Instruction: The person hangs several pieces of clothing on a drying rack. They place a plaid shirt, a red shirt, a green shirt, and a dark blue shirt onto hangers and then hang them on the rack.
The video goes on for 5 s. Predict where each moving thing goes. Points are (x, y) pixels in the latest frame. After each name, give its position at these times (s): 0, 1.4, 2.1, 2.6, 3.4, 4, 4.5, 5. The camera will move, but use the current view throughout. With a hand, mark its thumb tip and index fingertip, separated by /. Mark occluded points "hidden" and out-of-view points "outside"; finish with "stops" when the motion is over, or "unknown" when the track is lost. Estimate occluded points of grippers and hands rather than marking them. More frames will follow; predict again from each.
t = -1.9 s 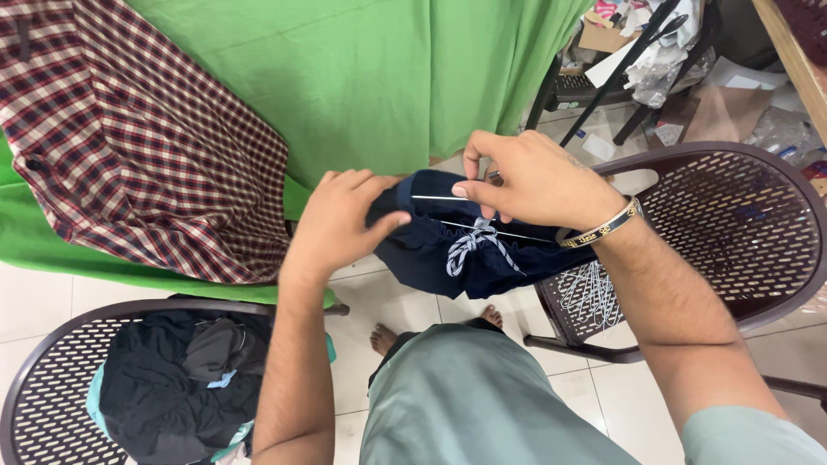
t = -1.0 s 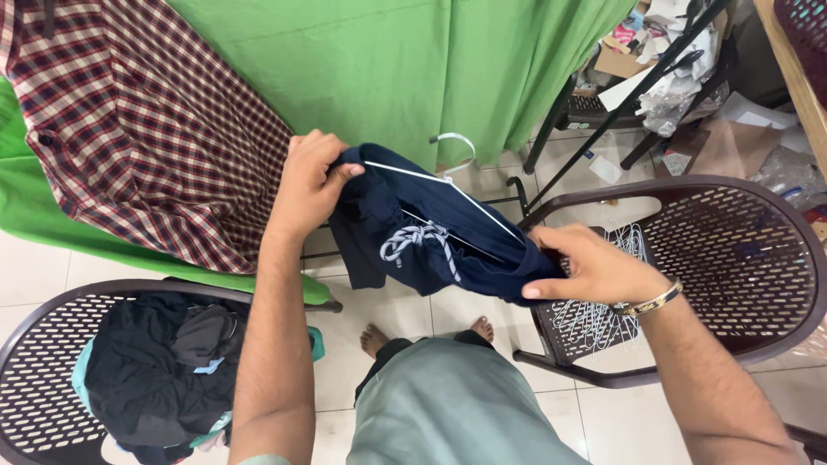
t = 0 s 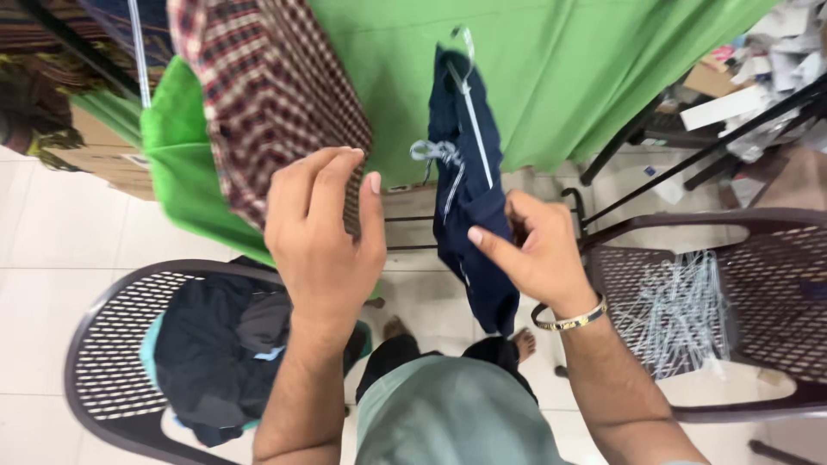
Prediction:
navy drawstring pants: (469, 194) (377, 107) (366, 103) (366, 94) (317, 203) stops
white wire hanger: (467, 90) (271, 11) (270, 13) (277, 21) (278, 29) hidden hidden hidden
left hand: (371, 178)/(354, 153) (275, 153)/(265, 128) (249, 144)/(237, 112) (262, 149)/(254, 119) (355, 222)/(321, 177) (732, 334)/(752, 300) (793, 354)/(807, 328) (672, 349)/(673, 330)
right hand: (475, 232)/(501, 233) (290, 132)/(331, 135) (275, 122)/(311, 131) (275, 124)/(305, 134) (341, 173)/(359, 154) (677, 262)/(689, 255) (727, 315)/(737, 303) (635, 330)/(638, 328)

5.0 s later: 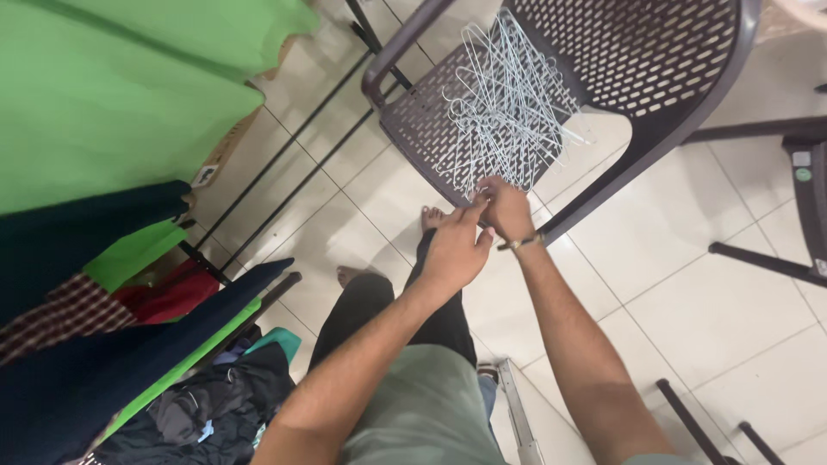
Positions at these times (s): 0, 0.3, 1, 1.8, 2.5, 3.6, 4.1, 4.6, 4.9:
white wire hanger: hidden hidden hidden (470, 136) (461, 137) (451, 159) (454, 159) (455, 152) (440, 137)
left hand: (488, 230)/(480, 201) (480, 220)/(474, 203) (466, 234)/(459, 218) (470, 163)/(467, 147) (449, 169)/(455, 165) (445, 189)/(450, 185) (453, 194)/(457, 189) (448, 189)/(452, 184) (445, 186)/(448, 179)
right hand: (476, 196)/(482, 186) (491, 182)/(496, 180) (504, 185)/(505, 186) (501, 182)/(501, 183) (493, 185)/(497, 187) (502, 169)/(522, 149) (507, 133)/(518, 134) (522, 138)/(524, 137) (515, 140)/(521, 142)

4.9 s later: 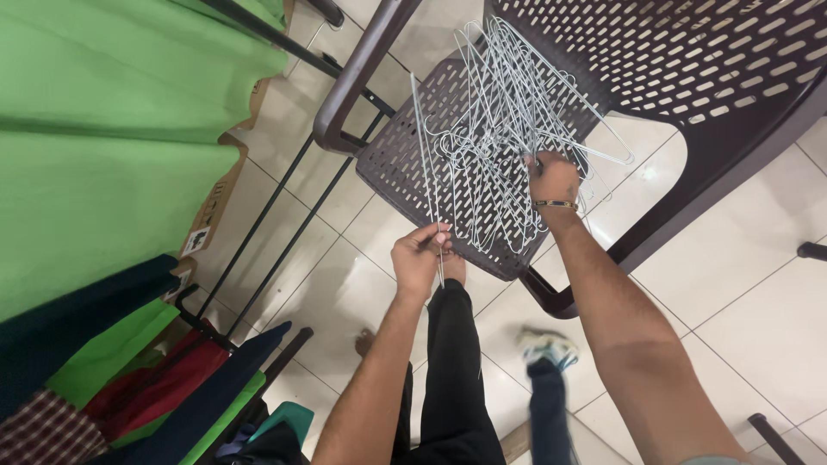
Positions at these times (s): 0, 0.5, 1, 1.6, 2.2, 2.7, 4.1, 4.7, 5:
white wire hanger: (428, 174) (403, 204) (385, 265) outside outside outside outside outside outside
bunch of white wire hangers: (513, 132) (555, 136) stops
left hand: (443, 234)/(446, 225) (416, 288)/(421, 276) (405, 337)/(410, 319) outside outside outside outside outside unknown
right hand: (527, 157)/(536, 158) (508, 202)/(515, 186) (416, 296)/(412, 287) outside/(238, 463) outside outside outside outside outside

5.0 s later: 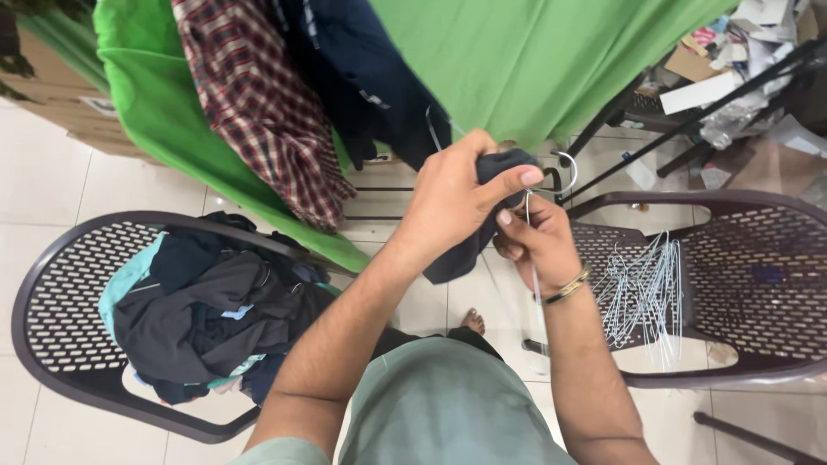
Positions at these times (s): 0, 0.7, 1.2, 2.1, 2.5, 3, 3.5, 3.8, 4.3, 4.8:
white wire hanger: (523, 220) (647, 208) (667, 182) (605, 226) (721, 242) (664, 245) (536, 235) (533, 234) (554, 215) (577, 194)
black printed T-shirt: (478, 213) (506, 230) (550, 202) (491, 249) (497, 223) (493, 221) (466, 213) (524, 255) (530, 262) (527, 246)
left hand: (538, 175)/(493, 166) (462, 198)/(441, 186) (513, 204)/(506, 132) (516, 208)/(569, 176) (492, 206)/(549, 169) (491, 186)/(561, 148) (437, 118)/(437, 103) (494, 175)/(490, 166) (499, 182)/(490, 167) (532, 187)/(541, 187)
right hand: (501, 217)/(505, 215) (644, 205)/(640, 214) (632, 204)/(637, 198) (643, 214)/(606, 212) (763, 253)/(748, 240) (721, 275)/(729, 282) (551, 253)/(540, 250) (531, 240)/(521, 233) (569, 225)/(550, 219) (575, 208)/(573, 177)

